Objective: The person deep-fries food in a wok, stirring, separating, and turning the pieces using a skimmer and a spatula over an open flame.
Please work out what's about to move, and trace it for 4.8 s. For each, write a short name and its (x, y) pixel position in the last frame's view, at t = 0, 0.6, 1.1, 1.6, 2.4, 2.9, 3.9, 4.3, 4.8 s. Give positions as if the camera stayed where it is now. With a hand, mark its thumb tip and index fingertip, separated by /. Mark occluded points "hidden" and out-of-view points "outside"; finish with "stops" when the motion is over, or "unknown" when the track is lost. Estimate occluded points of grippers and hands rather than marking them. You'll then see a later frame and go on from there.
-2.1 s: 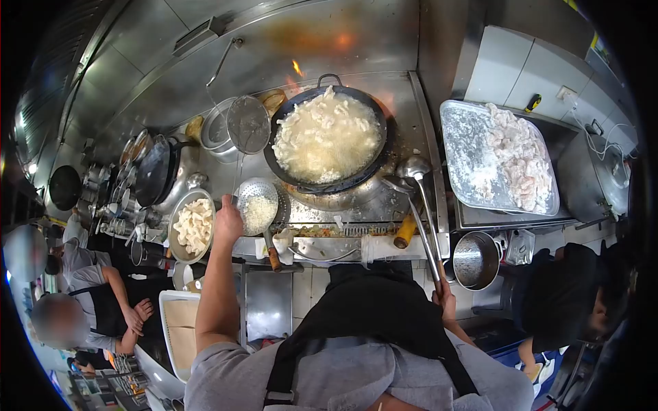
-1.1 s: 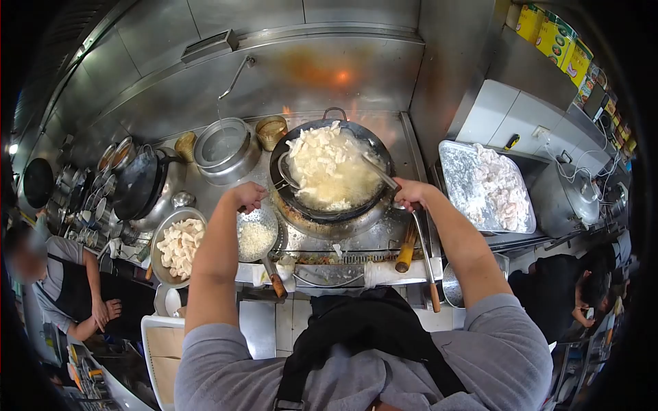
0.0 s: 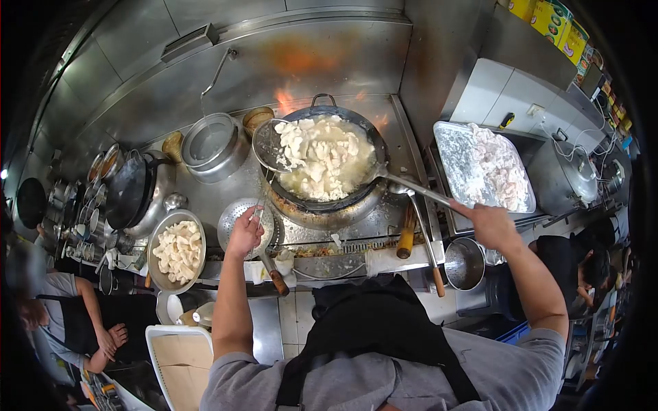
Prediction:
wire mesh skimmer: (276, 147) (276, 141) (271, 129) (194, 184) (201, 199) (210, 189) (265, 173) (275, 170) (262, 151)
long-handled metal spatula: (415, 188) (380, 186) (385, 118) (374, 121) (373, 168) (352, 174) (364, 157) (363, 144) (387, 136)
left hand: (259, 218)/(263, 209) (267, 220)/(268, 209) (268, 204)/(267, 193) (220, 269)/(212, 253) (236, 283)/(231, 270) (235, 276)/(232, 264) (267, 239)/(269, 228) (274, 229)/(277, 220) (265, 222)/(265, 210)
right hand: (482, 224)/(455, 201) (417, 228)/(408, 203) (428, 170)/(427, 149) (406, 103)/(401, 99) (393, 175)/(383, 170) (380, 187)/(372, 178) (401, 173)/(394, 156) (409, 169)/(401, 151) (443, 152)/(422, 138)

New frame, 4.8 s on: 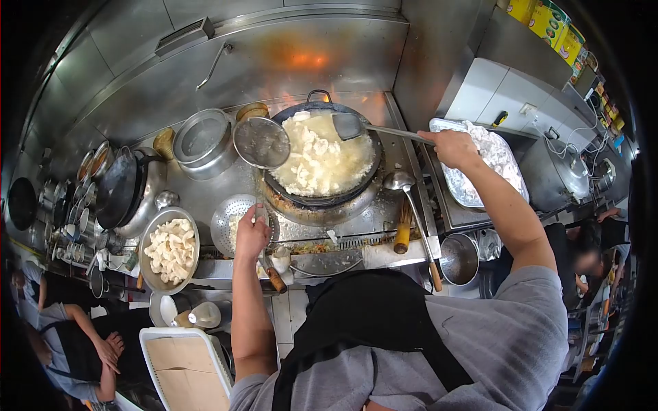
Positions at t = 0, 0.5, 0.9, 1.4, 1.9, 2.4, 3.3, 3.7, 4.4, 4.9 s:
wire mesh skimmer: (261, 144) (260, 135) (265, 131) (277, 137) (260, 150) (253, 155) (268, 127) (287, 117) (257, 136) (259, 161)
long-handled metal spatula: (388, 130) (380, 110) (360, 132) (371, 125) (361, 134) (348, 109) (352, 118) (368, 135) (387, 127) (374, 166)
left hand: (264, 217)/(264, 205) (247, 185)/(247, 174) (240, 169)/(245, 163) (257, 186)/(262, 178) (246, 201)/(250, 193) (244, 205)/(248, 198) (254, 188)/(258, 176) (267, 183)/(272, 172) (248, 188)/(249, 179) (247, 196)/(247, 202)
right hand: (443, 147)/(422, 134) (409, 98)/(404, 97) (387, 136)/(374, 128) (411, 133)/(395, 122) (413, 138)/(391, 130) (384, 119)/(374, 111) (395, 134)/(381, 125) (418, 164)/(400, 145) (395, 102)/(391, 101) (407, 159)/(391, 159)

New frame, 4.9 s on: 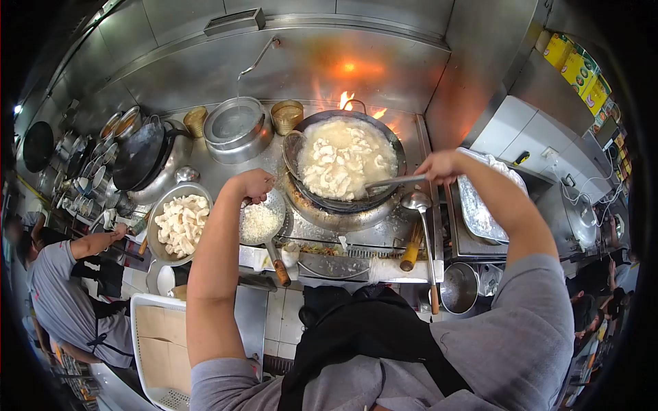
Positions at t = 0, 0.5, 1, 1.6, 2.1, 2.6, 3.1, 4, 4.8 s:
wire mesh skimmer: (292, 154) (316, 183) (326, 169) (323, 160) (331, 159) (368, 170) (365, 166) (305, 133) (314, 186)
long-handled metal spatula: (398, 181) (398, 183) (404, 125) (398, 180) (403, 195) (423, 184) (422, 198) (432, 186) (365, 211)
left hand: (274, 184)/(272, 190) (286, 206)/(292, 205) (312, 221)/(316, 213) (302, 222)/(306, 211) (318, 211)/(320, 201) (361, 226)/(363, 220) (366, 220)/(366, 213) (291, 200)/(289, 186) (283, 207)/(289, 205)
right hand: (430, 180)/(415, 177) (433, 188)/(417, 182) (459, 134)/(438, 121) (405, 231)/(414, 203) (421, 256)/(423, 224) (431, 233)/(435, 202) (440, 251)/(438, 222) (454, 251)/(457, 218) (391, 253)/(386, 227)

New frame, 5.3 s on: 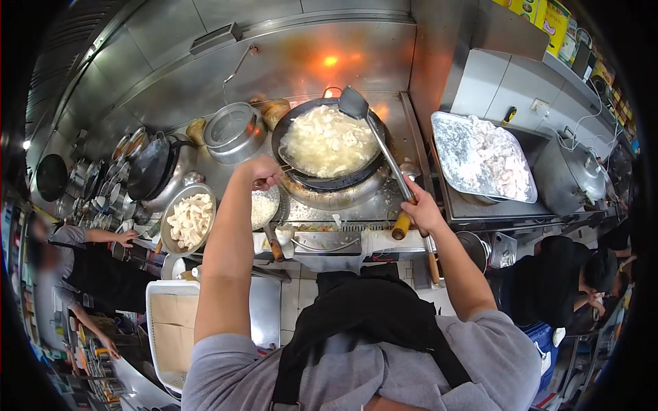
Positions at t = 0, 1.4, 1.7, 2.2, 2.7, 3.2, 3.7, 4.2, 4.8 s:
wire mesh skimmer: (300, 160) (268, 139) (221, 164) (214, 147) (260, 120) (273, 130) (288, 126) (290, 128) (285, 130)
long-handled metal spatula: (386, 151) (390, 168) (377, 167) (380, 131) (378, 99) (371, 90) (366, 118) (363, 104) (357, 119)
left hand: (284, 172)/(280, 175) (268, 194)/(270, 187) (237, 227)/(233, 216) (236, 221)/(230, 209) (251, 165)/(252, 160) (245, 151)/(242, 157) (253, 146)/(256, 146) (261, 167)/(266, 164) (265, 175)/(270, 170)
right hand: (403, 207)/(404, 177) (402, 223)/(407, 194) (396, 223)/(399, 195) (400, 192)/(403, 161) (396, 96)/(399, 94) (391, 68)/(388, 69) (391, 112)/(383, 109) (393, 99)/(383, 94) (393, 153)/(390, 128)

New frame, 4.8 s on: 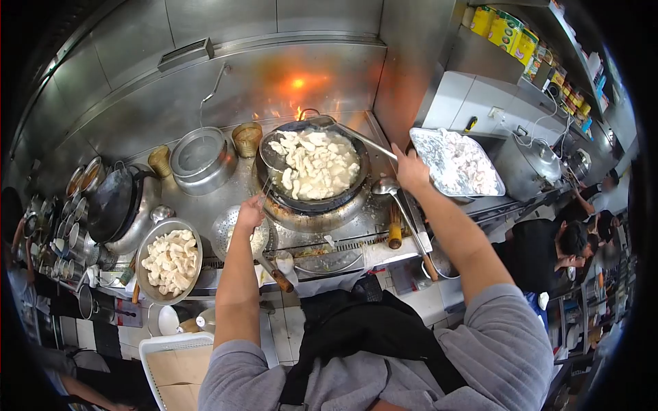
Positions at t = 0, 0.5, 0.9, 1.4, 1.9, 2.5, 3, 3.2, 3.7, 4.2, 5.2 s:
wire mesh skimmer: (281, 153) (313, 147) (360, 142) (334, 131) (348, 154) (334, 163) (381, 168) (369, 163) (318, 127) (281, 160) (294, 190)
long-handled metal spatula: (364, 140) (395, 175) (395, 182) (411, 164) (410, 200) (400, 176) (420, 187) (429, 173) (420, 165) (379, 193) (356, 135)
left hand: (263, 202)/(266, 196) (282, 201)/(285, 194) (325, 196)/(320, 192) (298, 197)/(291, 186) (304, 220)/(301, 209) (284, 232)/(282, 219) (306, 228)/(307, 212) (302, 219)/(299, 207) (263, 201)/(258, 190) (250, 182)/(247, 183) (285, 220)/(285, 220)
right hand: (400, 169)/(396, 147) (416, 219)/(416, 198) (405, 223)/(402, 198) (444, 203)/(433, 180) (456, 221)/(436, 205) (434, 214)/(423, 194) (456, 208)/(441, 200) (457, 192)/(444, 187) (461, 194)/(445, 176) (423, 215)/(403, 198) (376, 157)/(370, 137)

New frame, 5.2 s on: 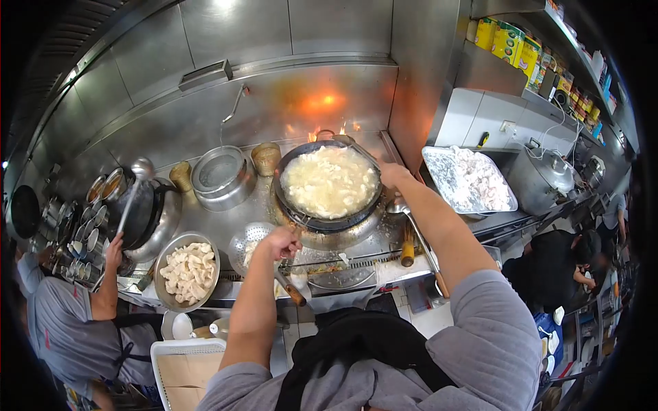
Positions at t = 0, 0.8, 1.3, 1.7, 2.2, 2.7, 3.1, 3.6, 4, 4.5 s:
wire mesh skimmer: (306, 209) (318, 191) (368, 183) (375, 174) (343, 171) (249, 277) (237, 284) (271, 272) (294, 266) (294, 266)
long-handled metal spatula: (368, 156) (363, 191) (390, 201) (404, 212) (409, 206) (368, 225) (372, 219) (386, 221) (398, 201) (398, 210)
left hand: (299, 237)/(299, 237) (308, 231)/(310, 231) (336, 225)/(337, 225) (348, 220)/(346, 219) (327, 224)/(323, 221) (274, 313)/(267, 300) (264, 314)/(257, 299) (285, 300)/(282, 302) (309, 359)/(297, 358) outside
right hand: (388, 177)/(381, 157) (375, 229)/(374, 207) (399, 237)/(400, 212) (415, 249)/(410, 225) (412, 244)/(416, 219) (377, 266)/(383, 240) (391, 262)/(394, 235) (421, 259)/(407, 235) (421, 239)/(415, 213) (435, 240)/(422, 217)

